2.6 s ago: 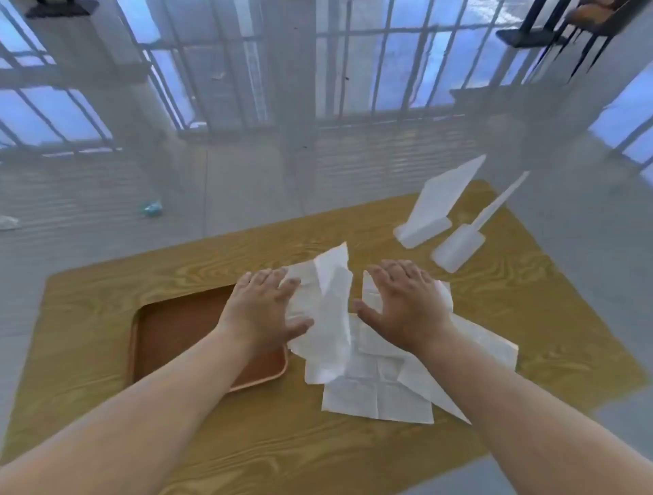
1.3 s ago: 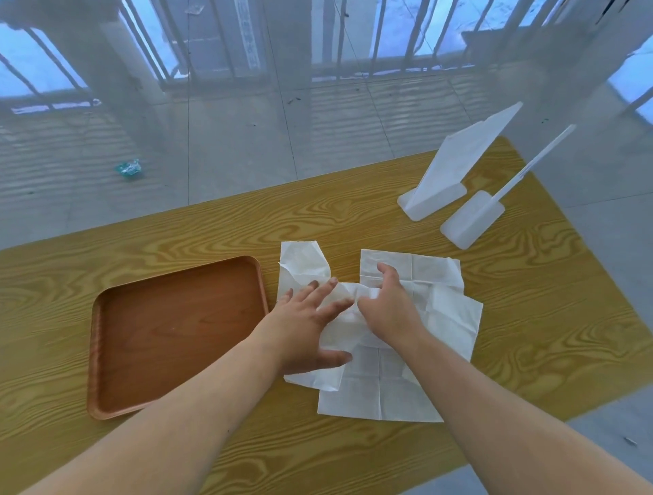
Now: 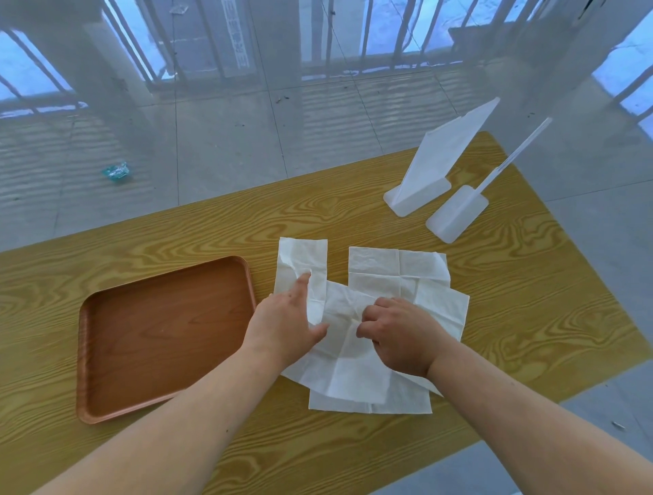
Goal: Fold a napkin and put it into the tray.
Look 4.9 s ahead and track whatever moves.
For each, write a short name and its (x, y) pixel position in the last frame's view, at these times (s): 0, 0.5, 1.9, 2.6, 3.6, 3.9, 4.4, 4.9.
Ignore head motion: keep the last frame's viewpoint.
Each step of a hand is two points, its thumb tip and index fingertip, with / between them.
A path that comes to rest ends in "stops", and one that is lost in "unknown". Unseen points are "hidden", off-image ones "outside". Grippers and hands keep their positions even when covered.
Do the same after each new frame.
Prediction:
white paper napkin: (303, 278) (340, 280) (325, 295) (321, 294) (326, 322) (307, 309) (302, 275) (321, 284)
left hand: (330, 317)/(303, 266) (324, 316)/(346, 299) (302, 262)/(298, 262) (275, 265)/(285, 272) (290, 303)/(292, 301) (275, 281)/(291, 285) (285, 257)/(302, 258) (294, 270)/(283, 252)
right hand: (373, 330)/(358, 336) (355, 266)/(346, 287) (372, 262)/(336, 273) (358, 274)/(348, 275) (352, 276)/(353, 283) (353, 296)/(351, 277) (317, 286)/(323, 237) (330, 271)/(321, 264)

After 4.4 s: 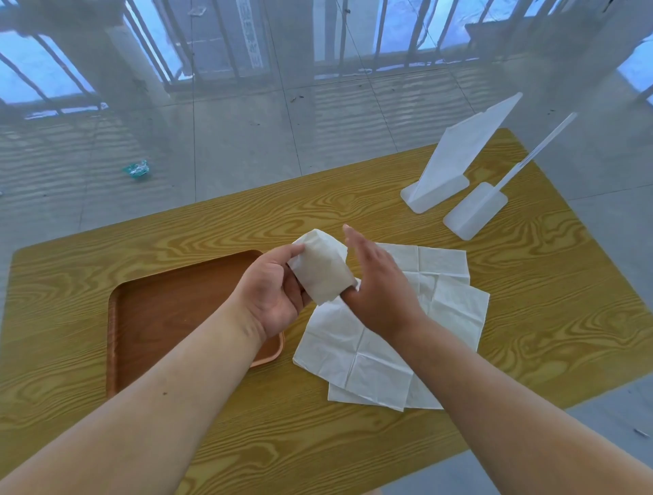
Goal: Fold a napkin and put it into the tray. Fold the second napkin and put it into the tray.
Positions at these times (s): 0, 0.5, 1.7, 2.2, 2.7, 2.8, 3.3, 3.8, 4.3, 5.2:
white paper napkin: (321, 267) (341, 277) (336, 279) (351, 266) (327, 265) (314, 267) (226, 300) (199, 321) (201, 320) (188, 323)
white paper napkin: (355, 357) (355, 357) (355, 357) (355, 357) (355, 357) (355, 357) (355, 357) (355, 357) (356, 350) (358, 339)
left hand: (305, 250)/(322, 251) (316, 261)/(303, 246) (321, 273)/(316, 257) (333, 254)/(330, 259) (303, 256)/(302, 261) (288, 260)/(287, 267) (190, 293)/(186, 302) (161, 317)/(151, 331) (195, 313)/(183, 302) (335, 316)/(313, 312)
right hand: (336, 279)/(342, 230) (349, 264)/(341, 257) (368, 257)/(338, 257) (373, 257)/(374, 255) (352, 255)/(354, 255) (338, 257)/(339, 258) (243, 290)/(247, 293) (211, 306)/(220, 312) (229, 299)/(241, 300) (403, 328)/(425, 333)

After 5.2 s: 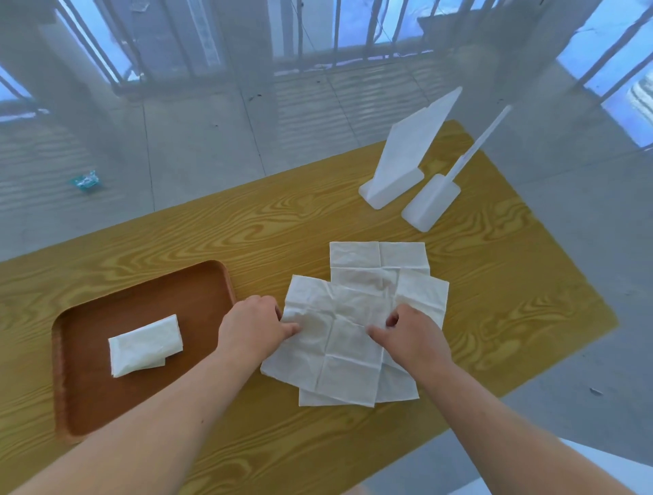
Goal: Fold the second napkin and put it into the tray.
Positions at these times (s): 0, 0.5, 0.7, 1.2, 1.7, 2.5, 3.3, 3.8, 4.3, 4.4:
white paper napkin: (329, 339) (328, 337) (345, 341) (348, 341) (352, 327) (350, 330) (308, 296) (302, 305) (266, 300) (250, 303)
left hand: (301, 320)/(278, 318) (307, 315)/(293, 316) (352, 316)/(332, 323) (338, 331)/(318, 322) (334, 352)/(335, 337) (348, 354)/(347, 317) (290, 288)/(296, 294) (283, 294)/(283, 285) (242, 300)/(240, 303) (224, 303)/(222, 306)
right hand: (368, 325)/(390, 328) (387, 317)/(392, 321) (390, 306)/(390, 313) (379, 317)/(378, 315) (354, 363)/(357, 351) (369, 344)/(373, 344) (326, 289)/(316, 284) (330, 285)/(308, 281) (279, 296)/(278, 298) (265, 298)/(265, 301)

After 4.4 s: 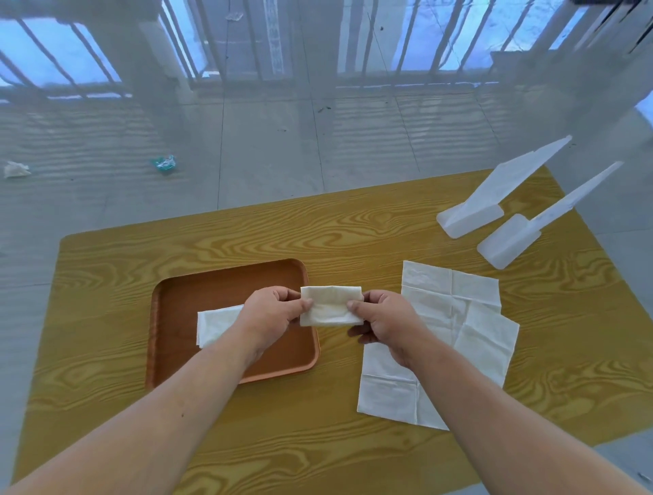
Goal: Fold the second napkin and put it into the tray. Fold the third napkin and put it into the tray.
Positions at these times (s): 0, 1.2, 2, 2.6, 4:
white paper napkin: (331, 306) (226, 326) stops
left hand: (310, 301)/(307, 305) (199, 325)/(189, 337) (384, 326)/(377, 300) (436, 353)/(435, 328) (417, 341)/(416, 328)
right hand: (347, 305)/(347, 308) (251, 317)/(261, 327) (419, 318)/(427, 309) (475, 348)/(478, 346) (448, 373)/(463, 327)

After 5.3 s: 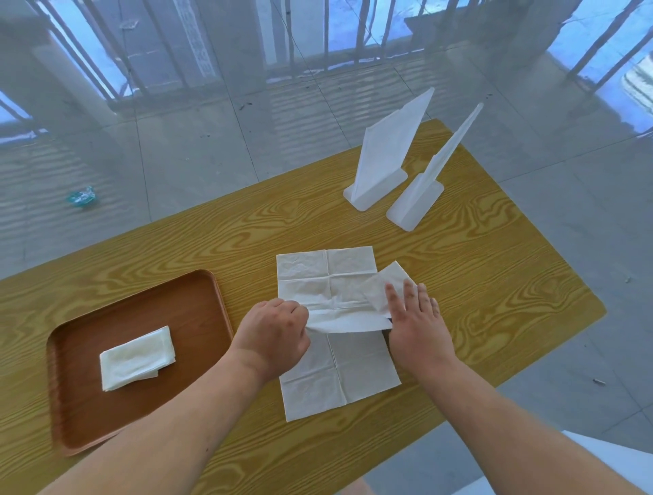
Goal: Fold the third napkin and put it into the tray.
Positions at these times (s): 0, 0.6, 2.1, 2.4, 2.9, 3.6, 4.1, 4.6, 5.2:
white paper napkin: (331, 291) (311, 299) (346, 318) (325, 312) (299, 308) (293, 307) (281, 280) (308, 297) (297, 312)
narrow white paper napkin: (400, 296) (414, 305) stops
left hand: (298, 331)/(293, 335) (286, 330)/(281, 332) (319, 311)/(326, 321) (289, 305)/(293, 304) (248, 309)/(258, 303) (259, 299)/(253, 274) (273, 278)/(273, 262) (270, 303)/(288, 289) (282, 303)/(264, 269)
right hand: (398, 319)/(395, 279) (357, 299)/(369, 335) (362, 301)/(333, 298) (359, 300)/(347, 295) (344, 295)/(329, 286) (354, 277)/(356, 260) (274, 333)/(300, 271) (316, 284)/(304, 288) (307, 309)/(325, 259)

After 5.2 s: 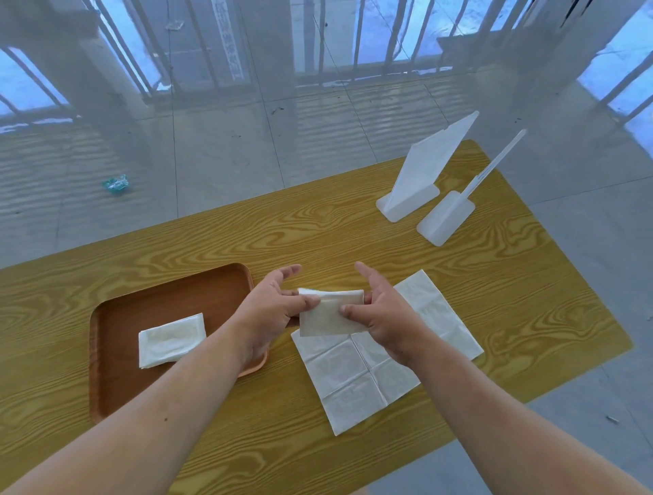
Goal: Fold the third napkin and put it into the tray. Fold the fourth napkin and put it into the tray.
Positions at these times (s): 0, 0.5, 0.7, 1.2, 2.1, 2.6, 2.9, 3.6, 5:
white paper napkin: (331, 312) (330, 297) (333, 298) (323, 292) (200, 332) (167, 341) (163, 342) (170, 341) (170, 341)
white paper napkin: (359, 367) (359, 367) (359, 367) (359, 367) (359, 367) (359, 367) (359, 367) (359, 367) (356, 350)
left hand: (319, 302)/(302, 269) (314, 292)/(313, 292) (320, 292)/(315, 290) (300, 292)/(308, 281) (174, 327)/(178, 335) (140, 338)/(128, 360) (145, 341)/(122, 344) (324, 366)/(337, 337) (331, 321)/(332, 291)
right hand: (342, 310)/(360, 265) (346, 301)/(345, 299) (349, 288)/(349, 287) (338, 293)/(327, 286) (218, 331)/(219, 333) (186, 329)/(197, 338) (183, 331)/(195, 341) (368, 368)/(377, 355) (391, 329)/(397, 315)

